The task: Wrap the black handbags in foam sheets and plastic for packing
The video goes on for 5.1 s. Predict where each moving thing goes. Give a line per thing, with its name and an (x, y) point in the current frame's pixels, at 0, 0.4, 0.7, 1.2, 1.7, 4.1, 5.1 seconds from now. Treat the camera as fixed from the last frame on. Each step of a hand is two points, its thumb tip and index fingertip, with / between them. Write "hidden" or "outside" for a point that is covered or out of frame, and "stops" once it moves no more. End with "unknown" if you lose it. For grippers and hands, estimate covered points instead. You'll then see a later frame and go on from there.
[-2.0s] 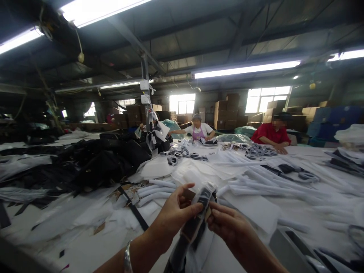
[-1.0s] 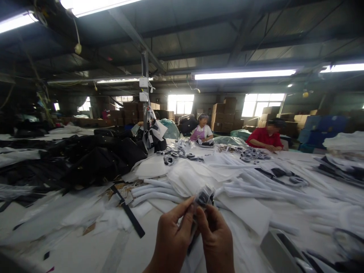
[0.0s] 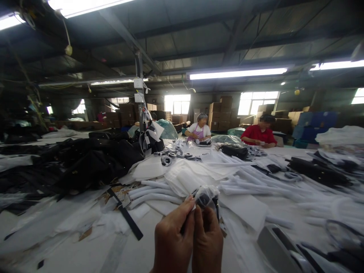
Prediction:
black handbag wrapped in foam and plastic: (205, 220) (205, 219) (198, 226) (194, 234) (193, 226) (200, 229) (197, 227)
left hand: (191, 213)/(196, 200) (195, 225)/(194, 200) (189, 213)/(194, 199) (196, 208)/(191, 203) (183, 198)/(180, 197) (194, 220)/(188, 207) (196, 211)/(189, 207)
right hand: (195, 208)/(193, 209) (196, 208)/(189, 207) (195, 210)/(190, 204) (203, 216)/(195, 208) outside (199, 219)/(200, 235) (200, 220)/(195, 222)

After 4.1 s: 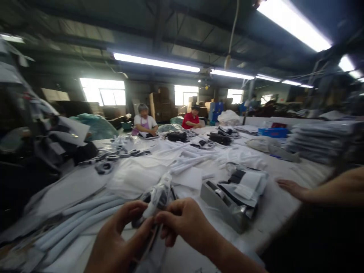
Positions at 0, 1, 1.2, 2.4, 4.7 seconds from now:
black handbag wrapped in foam and plastic: (155, 224) (151, 224) (151, 224) (149, 243) (147, 209)
left hand: (148, 219)/(139, 209) (146, 210)/(140, 209) (146, 211)/(141, 208) outside/(120, 248) outside
right hand: (152, 215)/(156, 228) (154, 215)/(150, 219) (148, 211)/(146, 216) (172, 236)/(176, 220) unknown

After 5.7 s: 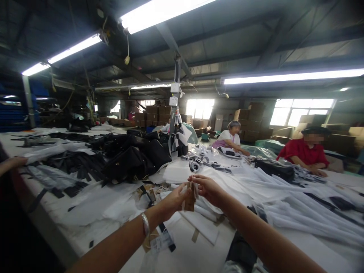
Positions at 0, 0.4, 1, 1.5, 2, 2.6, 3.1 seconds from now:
bunch of brown hang tags: (190, 197) (188, 192) (194, 192) (192, 196) (197, 198) (195, 203) (194, 196)
left hand: (191, 187)/(193, 185) (183, 192)/(184, 193) (178, 202)/(178, 193) (192, 193)/(191, 192) (195, 193)/(193, 196) stops
right hand: (191, 178)/(190, 178) (193, 178)/(193, 179) (196, 177)/(195, 182) (192, 180)/(192, 184) (195, 181)/(196, 186) (195, 184)/(196, 190) (194, 183)/(194, 187)

